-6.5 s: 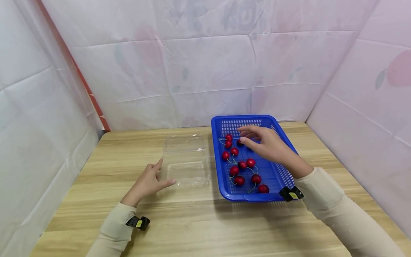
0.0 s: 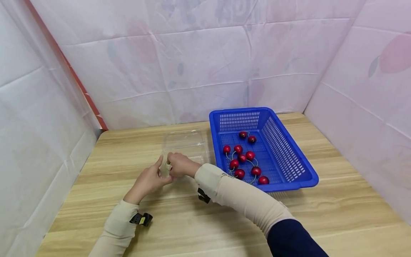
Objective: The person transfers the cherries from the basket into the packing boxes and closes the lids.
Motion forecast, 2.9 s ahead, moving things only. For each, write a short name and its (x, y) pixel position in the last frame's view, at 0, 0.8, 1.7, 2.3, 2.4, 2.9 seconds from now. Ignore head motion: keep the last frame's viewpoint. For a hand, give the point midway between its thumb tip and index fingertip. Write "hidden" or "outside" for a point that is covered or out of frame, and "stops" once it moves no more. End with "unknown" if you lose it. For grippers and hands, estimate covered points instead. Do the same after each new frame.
right hand: (175, 170) (175, 176) (176, 170) (175, 156) (174, 154) (180, 139)

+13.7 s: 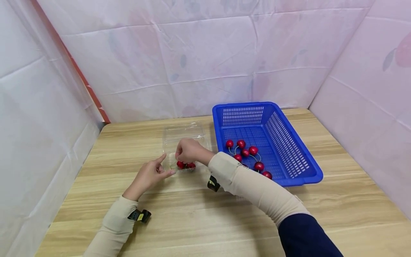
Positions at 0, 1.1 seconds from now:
right hand: (183, 161) (190, 146)

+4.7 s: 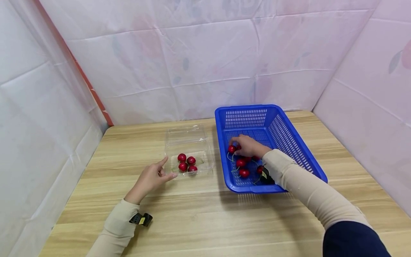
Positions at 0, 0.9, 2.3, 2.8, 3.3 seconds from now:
pair of red cherries: (235, 148) (235, 150) (237, 145) (239, 142) (232, 138)
right hand: (240, 151) (238, 153) (242, 148) (241, 143) (233, 136)

